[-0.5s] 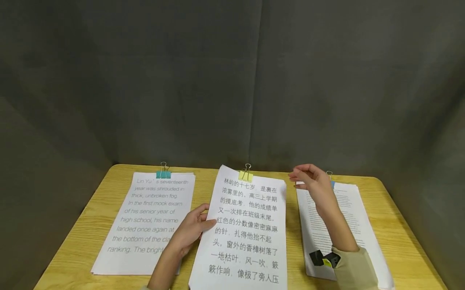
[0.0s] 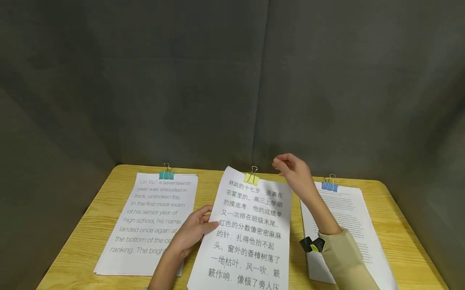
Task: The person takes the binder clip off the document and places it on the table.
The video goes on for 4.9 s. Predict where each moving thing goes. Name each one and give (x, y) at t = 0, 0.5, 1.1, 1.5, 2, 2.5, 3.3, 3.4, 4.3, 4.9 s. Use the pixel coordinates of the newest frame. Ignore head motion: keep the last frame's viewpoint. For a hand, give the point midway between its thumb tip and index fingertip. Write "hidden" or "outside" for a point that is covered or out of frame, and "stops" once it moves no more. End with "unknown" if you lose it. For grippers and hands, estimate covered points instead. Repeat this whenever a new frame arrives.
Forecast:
paper stack with Chinese text: (248, 232) (250, 233) (250, 234) (250, 234) (247, 231) (247, 232) (244, 230) (244, 230) (239, 225) (236, 221)
yellow binder clip: (251, 178) (255, 181) (258, 182) (258, 181) (255, 179) (256, 179) (252, 175) (254, 170) (284, 180) (279, 207)
left hand: (223, 213) (225, 215) (225, 216) (225, 216) (222, 215) (222, 214) (219, 213) (220, 213) (216, 210) (213, 206)
right hand: (273, 160) (262, 159) (259, 167) (259, 174) (257, 169) (257, 169) (253, 163) (257, 160) (285, 168) (279, 191)

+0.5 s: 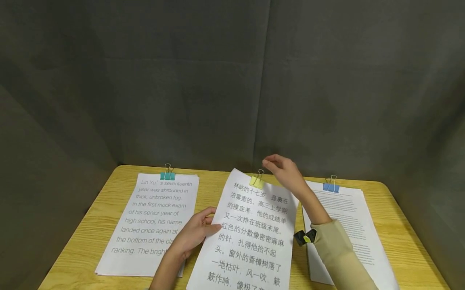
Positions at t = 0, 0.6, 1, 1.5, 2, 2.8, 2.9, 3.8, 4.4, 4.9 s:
paper stack with Chinese text: (251, 234) (252, 235) (252, 235) (248, 232) (249, 233) (245, 231) (245, 231) (240, 226) (237, 222) (237, 222)
yellow binder clip: (256, 182) (259, 183) (259, 182) (256, 180) (257, 180) (253, 176) (256, 171) (285, 181) (281, 208) (280, 222)
left hand: (226, 216) (227, 217) (226, 217) (224, 216) (223, 215) (221, 214) (221, 214) (217, 210) (214, 207) (215, 203)
right hand: (263, 160) (261, 167) (260, 175) (258, 170) (258, 170) (255, 164) (258, 161) (287, 169) (280, 192) (278, 206)

